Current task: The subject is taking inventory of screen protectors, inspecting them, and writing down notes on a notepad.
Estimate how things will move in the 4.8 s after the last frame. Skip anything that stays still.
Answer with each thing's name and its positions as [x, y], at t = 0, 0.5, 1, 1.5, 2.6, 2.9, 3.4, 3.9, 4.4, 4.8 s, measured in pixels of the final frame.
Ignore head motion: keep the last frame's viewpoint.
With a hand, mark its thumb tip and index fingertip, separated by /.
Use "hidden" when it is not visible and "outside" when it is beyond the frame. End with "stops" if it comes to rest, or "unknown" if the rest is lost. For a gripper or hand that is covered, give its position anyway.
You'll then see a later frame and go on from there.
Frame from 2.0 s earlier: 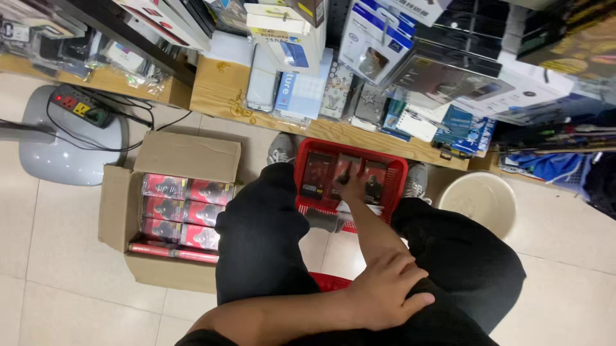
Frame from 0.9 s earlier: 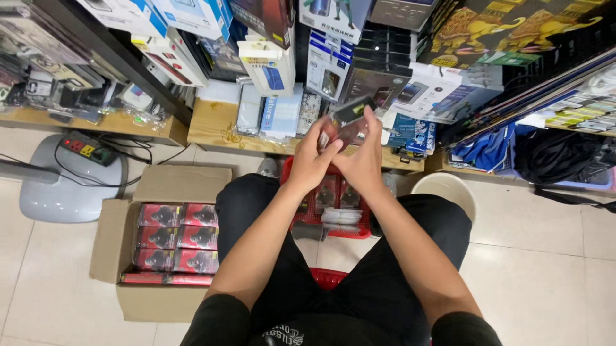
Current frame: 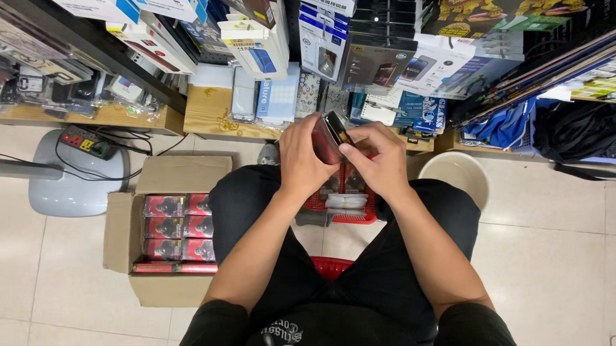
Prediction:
red and black screen protector box: [330, 137] [336, 144] [304, 147] [292, 162] [315, 177] [305, 165] [297, 145] [318, 190] [292, 151] [306, 164]
gray cleaning cloth: [312, 218] [312, 218] [312, 218] hidden [369, 140] [368, 140] [308, 169] [329, 133] [355, 148] [311, 146]
left hand: [338, 156]/[319, 113] [345, 153]/[323, 120] [303, 132]/[274, 109] [251, 129]/[308, 101] [283, 149]/[325, 118] [279, 130]/[316, 119] [273, 119]/[301, 110] [309, 141]/[331, 156] [260, 118]/[283, 111] [283, 138]/[300, 116]
right hand: [344, 143]/[351, 131] [344, 143]/[352, 137] [327, 175]/[327, 179] [299, 185]/[300, 188] [404, 124]/[365, 120] [378, 122]/[380, 130] [312, 205]/[304, 176] [323, 173]/[317, 139] [364, 163]/[357, 154] [316, 183]/[306, 156]

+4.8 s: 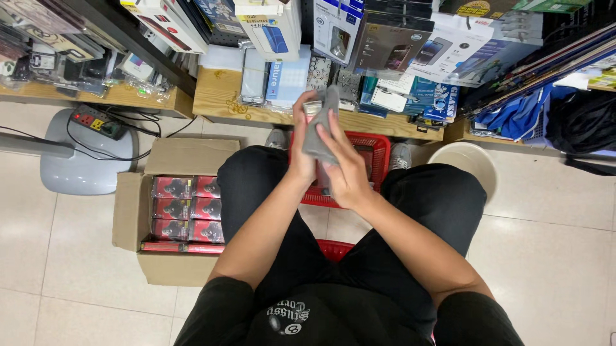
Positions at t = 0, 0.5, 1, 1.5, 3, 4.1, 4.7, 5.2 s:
red and black screen protector box: [318, 139] [326, 136] [337, 162] [296, 120] [345, 155] [342, 164] [296, 113] [342, 167]
gray cleaning cloth: [322, 125] [351, 127] [337, 112] [317, 151] [374, 112] [351, 108] [307, 159] [357, 113]
left hand: [296, 112]/[313, 91] [313, 96]/[312, 90] [329, 121]/[323, 108] [274, 95]/[293, 93] [327, 128]/[333, 101] [339, 125]/[329, 104] [261, 91]/[279, 68] [337, 119]/[355, 131]
right hand: [327, 158]/[319, 129] [362, 141]/[353, 123] [348, 132]/[335, 105] [328, 180]/[315, 147] [386, 123]/[373, 112] [357, 138]/[349, 108] [305, 199]/[290, 171] [362, 127]/[362, 96]

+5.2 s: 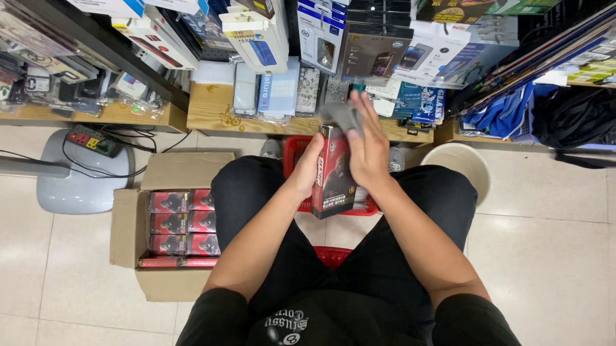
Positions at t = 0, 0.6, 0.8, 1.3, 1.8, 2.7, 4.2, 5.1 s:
red and black screen protector box: [333, 171] [271, 119] [270, 118] [292, 132] [282, 118] [339, 152] [252, 125] [293, 138]
gray cleaning cloth: [343, 117] [335, 139] [325, 141] [329, 142] [336, 143] [355, 122] [313, 211] [312, 204]
left hand: [325, 124]/[343, 135] [227, 117]/[249, 96] [228, 118]/[244, 99] [256, 159]/[243, 124] [282, 146]/[242, 100] [345, 173]/[339, 135] [205, 114]/[238, 90] [259, 115]/[282, 103]
right hand: [349, 131]/[347, 101] [356, 137]/[341, 138] [335, 145]/[324, 137] [344, 132]/[325, 130] [353, 131]/[343, 125] [367, 143]/[341, 127] [309, 196]/[314, 206] [308, 135]/[306, 135]

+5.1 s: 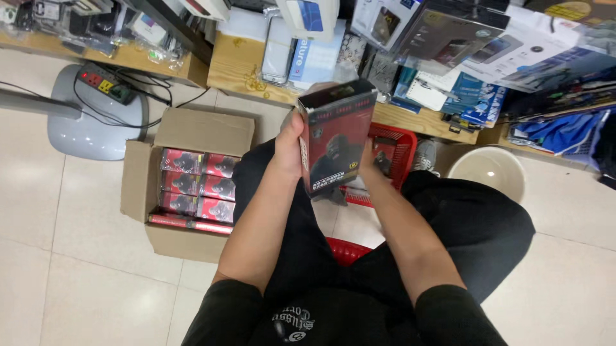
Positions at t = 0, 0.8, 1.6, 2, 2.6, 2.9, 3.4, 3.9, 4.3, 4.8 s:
red and black screen protector box: [337, 137] [392, 132] [418, 153] [430, 159] [413, 150] [402, 153] [409, 164] [422, 169] [422, 165] [388, 114]
left hand: [302, 105]/[330, 92] [379, 136]/[347, 77] [377, 144]/[377, 102] [388, 159]/[384, 118] [371, 145]/[359, 86] [371, 135]/[340, 93] [388, 140]/[364, 141] [382, 154]/[354, 149] [386, 155]/[372, 150] [372, 127]/[345, 74]
right hand: [343, 119]/[340, 118] [381, 126]/[413, 85] [404, 133]/[411, 132] [429, 125]/[419, 129] [386, 161]/[392, 153] [379, 152]/[383, 147] [383, 156]/[386, 155] [383, 159]/[383, 162] [395, 155]/[395, 156] [573, 95]/[566, 107]

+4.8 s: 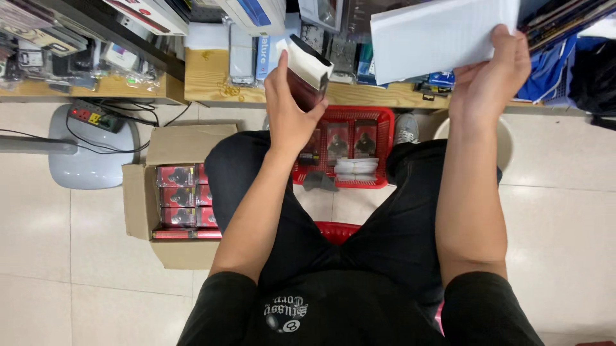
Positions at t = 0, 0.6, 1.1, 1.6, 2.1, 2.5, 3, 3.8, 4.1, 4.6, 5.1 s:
red and black screen protector box: [306, 77] [311, 127] [311, 138] [312, 148] stops
stack of white protector sleeves: [443, 37] [394, 71] [379, 37] [361, 92] [300, 74] [301, 76] [315, 88] [311, 74] [306, 82] [314, 75] [332, 143]
single white protector sleeve: hidden hidden hidden [366, 95] [360, 79] [361, 79] [349, 89] [343, 72] [350, 76] [358, 70] [392, 47]
left hand: [327, 105]/[285, 58] [326, 133]/[302, 113] [329, 91]/[316, 94] [342, 107]/[344, 95] [325, 93]/[327, 83] [318, 85]/[329, 97] [335, 99]/[332, 78] [334, 97]/[337, 81] [334, 94]/[333, 80] [317, 77]/[323, 72] [328, 147]/[325, 146]
right hand: [498, 34]/[495, 47] [429, 46]/[430, 42] [420, 22]/[421, 23] [369, 70]/[384, 48] [353, 70]/[358, 64] [364, 70]/[366, 62] [344, 80]/[353, 81] [348, 87]/[350, 63] [347, 89]/[348, 67] [383, 59]/[383, 63] [404, 54]/[412, 40]

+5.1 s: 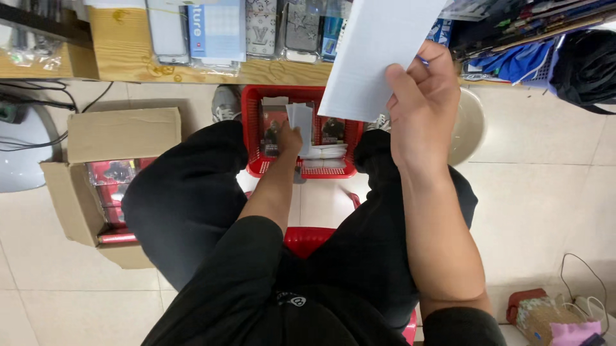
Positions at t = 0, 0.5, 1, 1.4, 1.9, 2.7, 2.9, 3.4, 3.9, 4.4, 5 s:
stack of white protector sleeves: [300, 128] [303, 117] [301, 166] [301, 166] [301, 166] [301, 166] [301, 166] [301, 166] [301, 166] hidden hidden
single white protector sleeve: [377, 53] [367, 65] [373, 52] [308, 93] [299, 93] [326, 208] [341, 230] [353, 246] [332, 223] [312, 204] [285, 198]
black glass screen protector: hidden hidden hidden hidden hidden [359, 129] [380, 169] [462, 129] [348, 193] [325, 193] [303, 185]
left hand: [296, 126]/[293, 124] [301, 124]/[292, 108] [303, 38]/[305, 27] [277, 84]/[273, 71] [278, 93]/[265, 73] [313, 174]/[359, 179] [331, 189]/[377, 204] [349, 211]/[405, 220] [311, 156]/[387, 196] [289, 147]/[363, 178] [263, 144]/[340, 158]
right hand: [394, 65]/[406, 44] [380, 85]/[390, 66] [387, 75]/[393, 64] [315, 131]/[317, 125] [295, 152]/[299, 140] [424, 146]/[373, 74] [431, 203]/[355, 114] [584, 77]/[557, 39] [426, 127]/[379, 109] [409, 104]/[376, 74] [407, 84]/[400, 119]

